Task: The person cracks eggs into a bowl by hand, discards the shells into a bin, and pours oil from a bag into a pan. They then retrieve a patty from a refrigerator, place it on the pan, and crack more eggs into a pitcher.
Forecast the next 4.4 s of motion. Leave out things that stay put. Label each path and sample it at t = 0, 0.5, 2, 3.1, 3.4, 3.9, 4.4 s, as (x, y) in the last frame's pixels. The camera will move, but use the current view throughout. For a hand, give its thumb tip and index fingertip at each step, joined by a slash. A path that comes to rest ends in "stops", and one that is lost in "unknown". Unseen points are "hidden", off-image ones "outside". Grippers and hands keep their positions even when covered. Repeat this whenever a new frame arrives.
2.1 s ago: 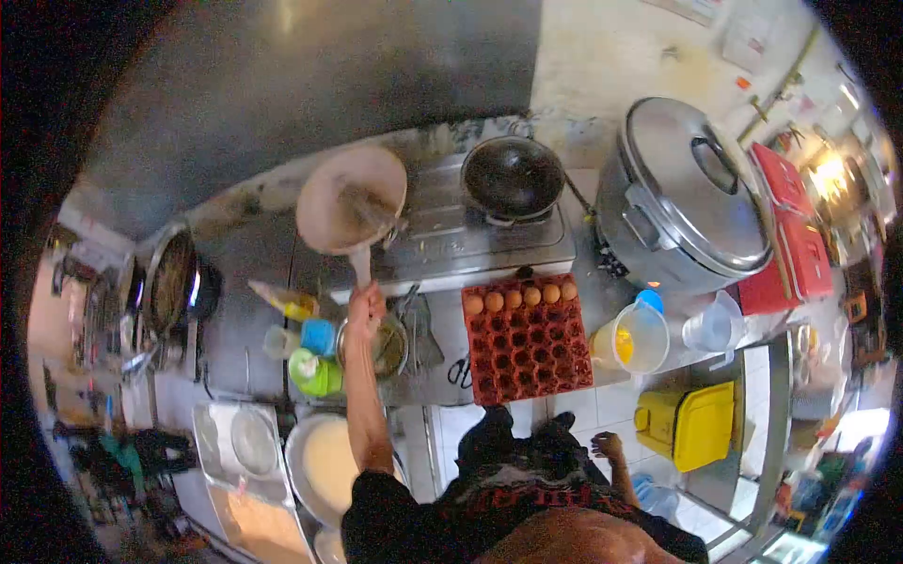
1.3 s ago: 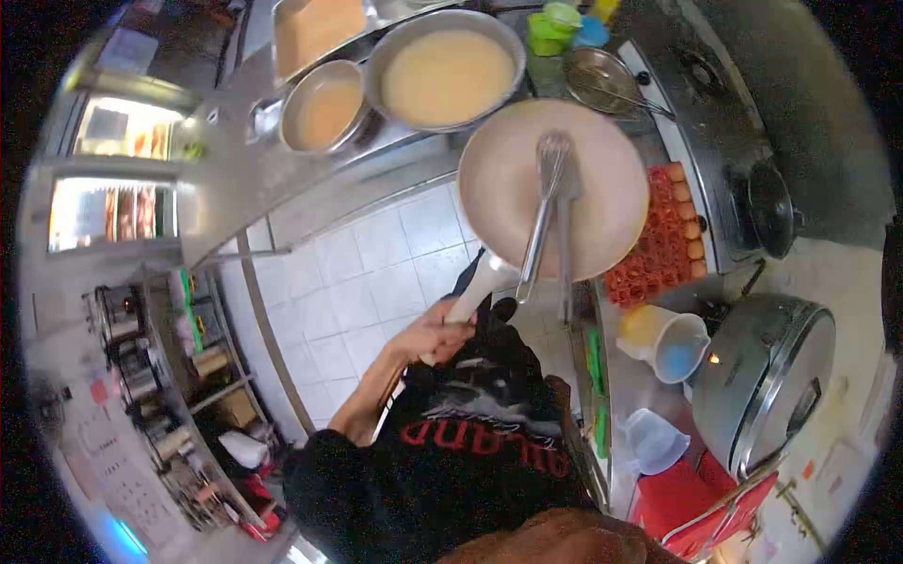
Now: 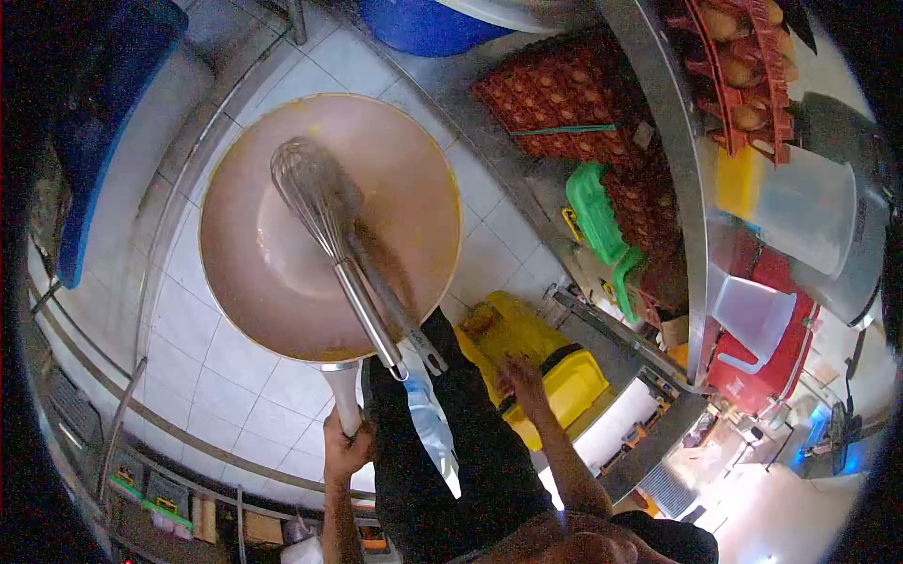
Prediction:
beige round frying pan: (330, 228) (321, 246) hidden hidden hidden hidden hidden
metal whisk: (336, 251) (330, 269) hidden hidden hidden hidden hidden
gray slotted spatula: (370, 268) (356, 287) hidden hidden hidden hidden hidden
left hand: (368, 423)/(359, 421) (372, 427)/(361, 427) (610, 213)/(600, 207) (305, 350)/(308, 341) (348, 449)/(356, 445) (412, 483)/(418, 474) (423, 464)/(431, 455)
right hand: (508, 365)/(502, 365) (520, 328)/(515, 332) (486, 394)/(478, 393) (498, 351)/(494, 356) (380, 293)/(383, 291) (143, 111)/(145, 102) (133, 113)/(134, 101)

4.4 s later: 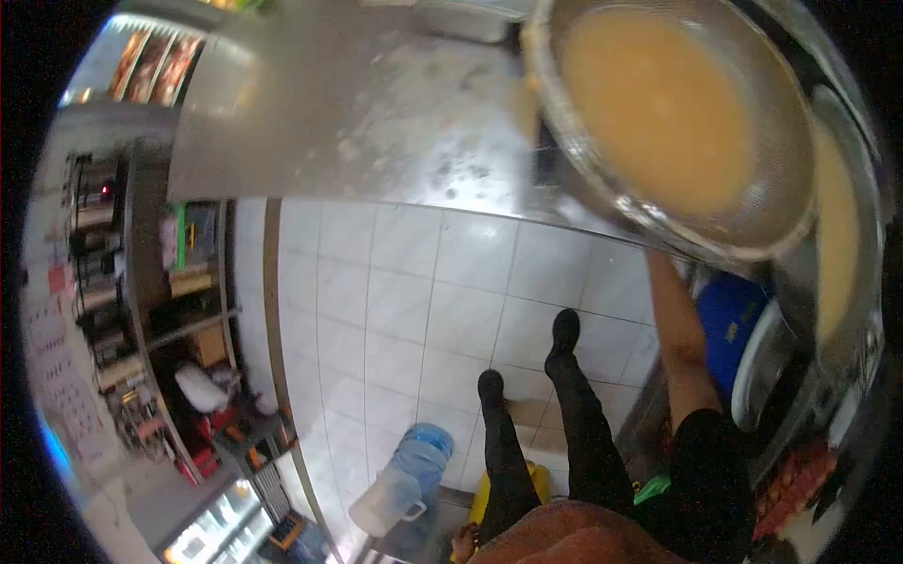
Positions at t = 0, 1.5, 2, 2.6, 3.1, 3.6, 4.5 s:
left hand: (471, 520)/(476, 519) (751, 523)/(748, 513) unknown

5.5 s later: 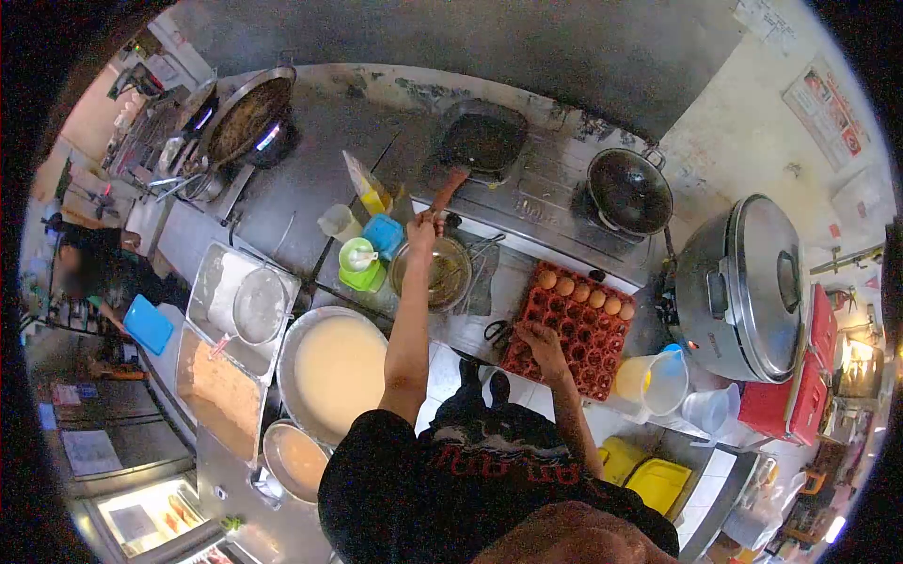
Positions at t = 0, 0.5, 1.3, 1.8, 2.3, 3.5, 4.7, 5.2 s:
plastic bag of cooking oil: (368, 186) (368, 186) (372, 158) (510, 177) (524, 183) (518, 174) (383, 178) (383, 178)
metal tongs: (477, 251) (477, 251) (477, 251) (477, 251) (477, 251) (477, 251) (441, 275) (481, 267)
left hand: (428, 211)/(434, 214) (435, 217)/(438, 215) (357, 252)/(343, 242) (477, 184)/(504, 176) (486, 181)/(519, 184) (484, 193)/(490, 184) (392, 343)/(400, 339) (402, 359)/(410, 355)
right hand: (521, 333)/(518, 325) (460, 281)/(463, 268) (369, 145)/(364, 136) (477, 98)/(489, 100) (506, 113)/(512, 113) (490, 101)/(499, 102) (463, 260)/(464, 249) (512, 263)/(503, 248)

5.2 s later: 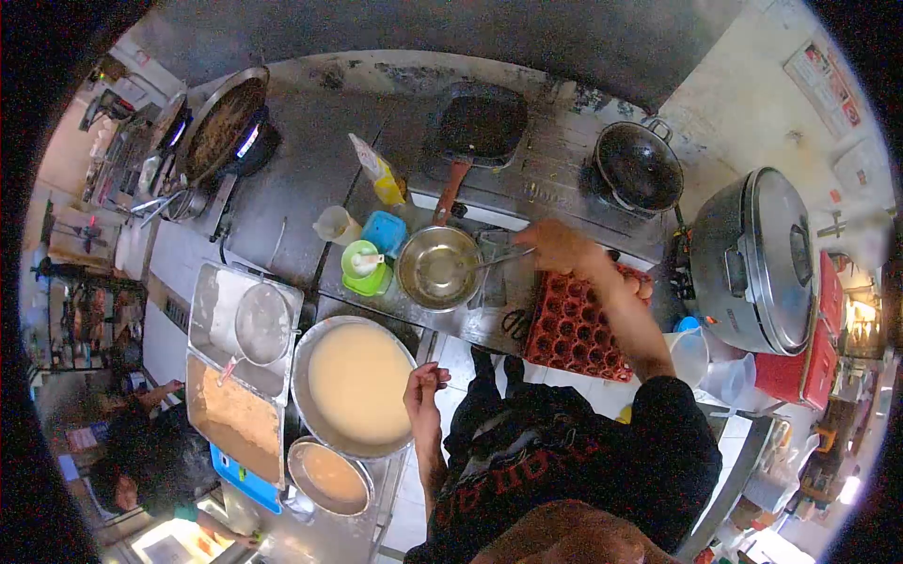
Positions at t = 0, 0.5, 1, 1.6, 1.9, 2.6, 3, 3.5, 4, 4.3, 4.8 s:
metal tongs: (497, 259) (509, 151) (498, 148) (528, 194) (503, 271) (478, 148) (478, 151) (488, 141) (491, 153) (495, 157) (499, 284)
left hand: (429, 372)/(435, 365) (430, 391)/(437, 383) (428, 400)/(434, 392) (429, 407)/(436, 399) (430, 406)/(435, 397) (406, 418)/(414, 410) (402, 419)/(410, 412) (406, 422)/(412, 413) (414, 428)/(421, 419) (420, 429)/(426, 419) (425, 425)/(430, 415)
right hand: (533, 256)/(521, 240) (534, 158)/(534, 144) (522, 168)/(526, 159) (552, 228)/(544, 204) (539, 289)/(536, 267) (497, 157)/(503, 149) (501, 160)/(509, 156) (516, 158)/(521, 147) (509, 164)/(518, 152) (512, 165)/(522, 149) (518, 263)/(514, 246)

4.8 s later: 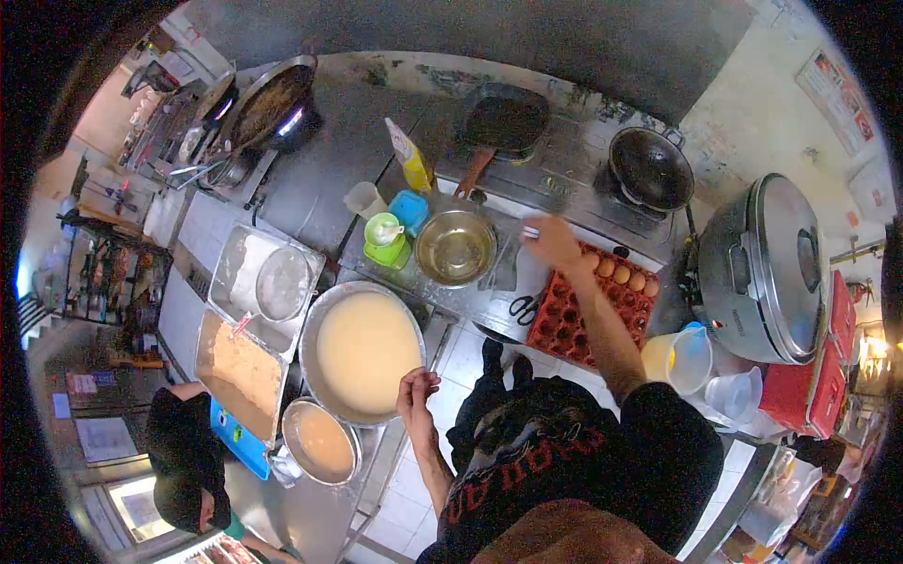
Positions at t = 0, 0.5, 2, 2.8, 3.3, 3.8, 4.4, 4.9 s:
black square pan with wooden handle: (505, 120) (505, 120) (519, 98) (511, 123) (526, 119) (522, 119) (506, 124) hidden
metal tongs: (504, 254) (474, 268) (482, 262) (482, 262) (482, 262) (482, 262) hidden hidden
left hand: (416, 377)/(424, 371) (468, 308)/(472, 305) (490, 175)/(479, 192) (467, 173)/(465, 189) (481, 175)/(479, 191) (480, 176)/(479, 191) (471, 301)/(456, 286) (445, 539)/(439, 536)
right hand: (524, 239)/(522, 224) (494, 289)/(498, 278) (586, 351)/(590, 337) (585, 347)/(589, 333) (586, 346)/(590, 332) (588, 349)/(591, 336) (559, 350)/(558, 335) (465, 513)/(460, 511)

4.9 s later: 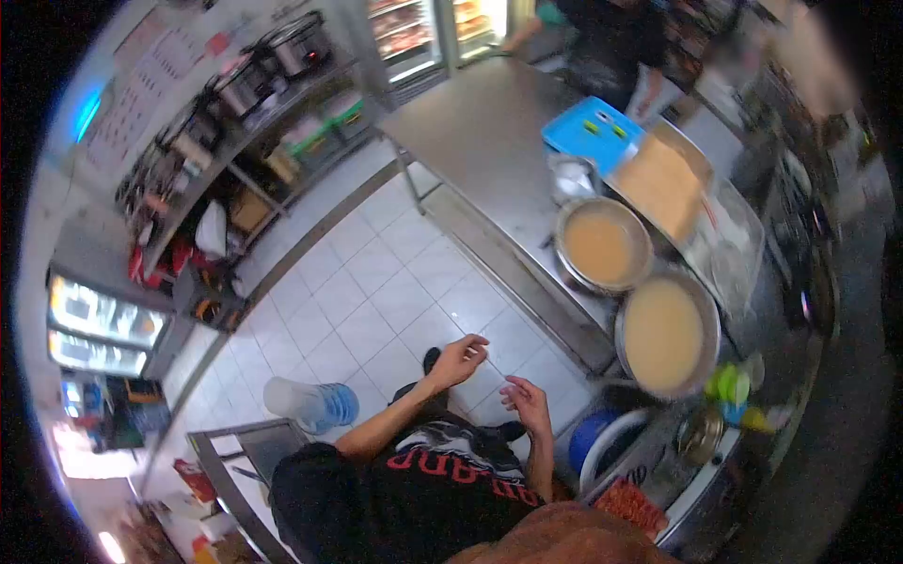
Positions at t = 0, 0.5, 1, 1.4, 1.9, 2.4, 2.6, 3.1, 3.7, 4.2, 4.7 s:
left hand: (485, 353)/(486, 343) (288, 219)/(292, 219) (279, 114)/(281, 116) (360, 27)/(363, 29) outside outside outside outside outside outside outside
right hand: (510, 389)/(506, 379) (340, 239)/(341, 237) (341, 87)/(342, 87) (390, 58)/(391, 61) (481, 4)/(484, 4) (562, 69)/(559, 71) (577, 62)/(574, 64) (649, 45)/(647, 47) (623, 20)/(622, 22) (600, 7)/(600, 9) outside

